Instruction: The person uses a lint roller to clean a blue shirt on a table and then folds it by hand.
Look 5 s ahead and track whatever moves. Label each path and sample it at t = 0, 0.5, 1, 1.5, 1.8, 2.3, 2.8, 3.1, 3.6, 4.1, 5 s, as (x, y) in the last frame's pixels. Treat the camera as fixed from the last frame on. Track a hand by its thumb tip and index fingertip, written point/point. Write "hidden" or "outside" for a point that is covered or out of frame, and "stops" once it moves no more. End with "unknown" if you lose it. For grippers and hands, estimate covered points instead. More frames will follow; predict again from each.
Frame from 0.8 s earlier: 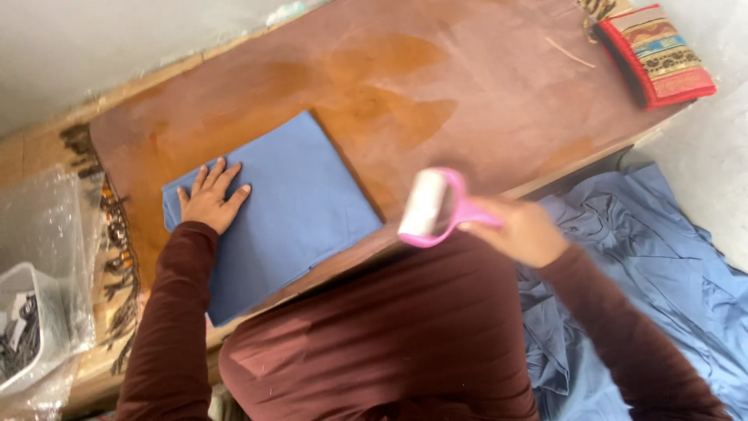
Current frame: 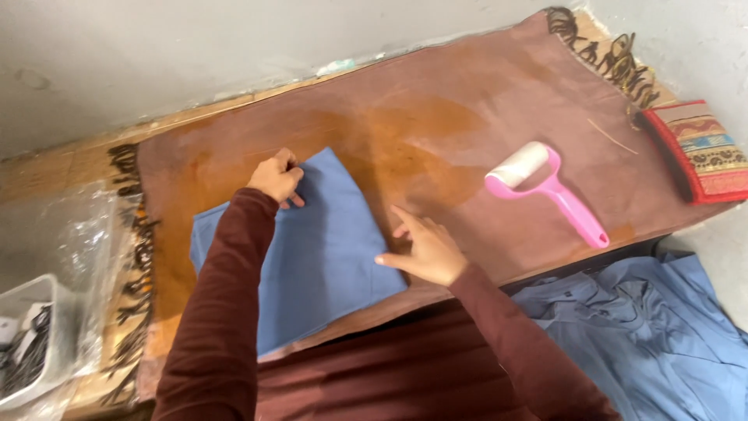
folded blue T-shirt: (313, 248) (226, 213) (303, 30) (368, 196) stops
pink lint roller: (545, 187) (545, 187) (545, 187) (545, 187) (532, 181) (331, 178) (322, 181) (424, 274) (482, 221) (437, 168) (503, 133)
left hand: (301, 175)/(300, 171) (55, 187)/(37, 176) (155, 49)/(161, 66) (330, 298)/(322, 269) (341, 305)/(343, 284) (335, 293)/(325, 278) (321, 286)/(316, 288) (317, 287)/(310, 269) (427, 233)/(416, 201) (430, 236)/(420, 206) (431, 237)/(421, 204)
right hand: (380, 263)/(393, 209) (316, 224)/(308, 205) outside (535, 206)/(566, 173) (533, 204)/(546, 207) (337, 191)/(354, 186) (326, 199)/(349, 186) (430, 302)/(453, 292) (489, 242)/(511, 238) (443, 184)/(466, 182) (459, 153)/(495, 116)

